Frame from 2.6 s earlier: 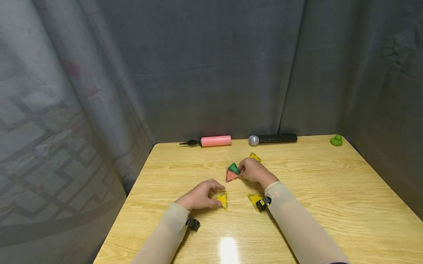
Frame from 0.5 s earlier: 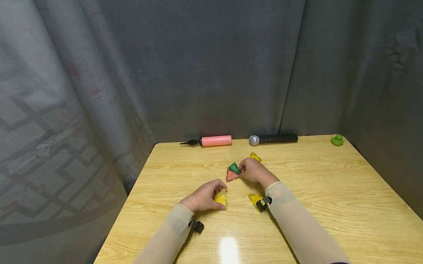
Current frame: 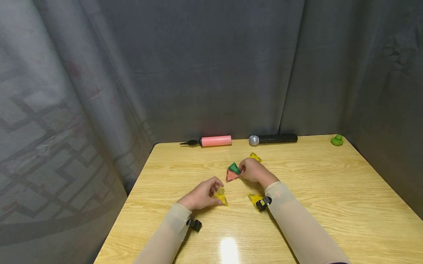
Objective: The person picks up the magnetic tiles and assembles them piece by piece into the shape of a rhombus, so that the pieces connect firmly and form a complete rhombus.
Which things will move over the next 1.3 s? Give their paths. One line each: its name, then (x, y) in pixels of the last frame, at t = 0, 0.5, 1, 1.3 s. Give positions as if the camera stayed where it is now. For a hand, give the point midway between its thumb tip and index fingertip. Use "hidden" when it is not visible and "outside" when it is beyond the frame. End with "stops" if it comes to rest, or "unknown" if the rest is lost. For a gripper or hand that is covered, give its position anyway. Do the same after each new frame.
yellow triangular magnetic tile: (221, 196) (219, 191) (217, 184) (216, 181)
left hand: (226, 196) (219, 187) (215, 180) (214, 177)

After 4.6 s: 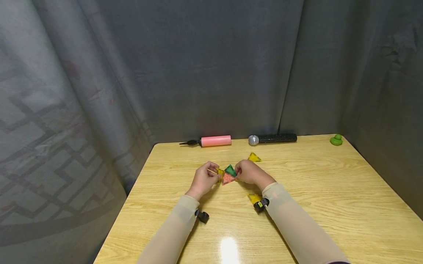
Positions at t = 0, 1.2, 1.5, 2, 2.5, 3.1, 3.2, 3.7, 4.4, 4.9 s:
green triangular magnetic tile: (231, 170) (230, 171) (230, 171) (230, 173) (230, 173) (230, 174) (230, 173) (228, 173) (221, 171) (213, 168)
pink triangular magnetic tile: (227, 178) (227, 178) (227, 178) (228, 179) (228, 179) (229, 180) (228, 179) (227, 179) (220, 176) (213, 174)
yellow triangular magnetic tile: (221, 173) (221, 174) (222, 174) (223, 174) (223, 174) (224, 175) (224, 175) (222, 174) (214, 173) (207, 171)
left hand: (222, 173) (224, 177) (224, 177) (225, 178) (226, 176) (227, 177) (227, 177) (226, 177) (219, 175) (211, 173)
right hand: (239, 179) (238, 180) (238, 180) (237, 180) (237, 180) (237, 180) (238, 179) (242, 174) (254, 178) (254, 181)

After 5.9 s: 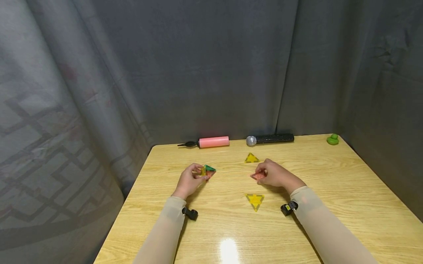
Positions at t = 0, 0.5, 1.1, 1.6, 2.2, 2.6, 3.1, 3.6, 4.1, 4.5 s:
pink triangular magnetic tile: (258, 176) (267, 174) (273, 167) (275, 162) stops
yellow triangular magnetic tile: (255, 201) (255, 201) (255, 201) (255, 201) (255, 201) (255, 201) (255, 201) (256, 200) (250, 193) (246, 188)
left hand: (207, 174) (207, 173) (207, 174) (207, 172) (223, 175) (242, 191) (254, 205) (256, 213) (251, 206) (246, 201)
right hand: (260, 180) (268, 178) (274, 168) (280, 166) (282, 159) stops

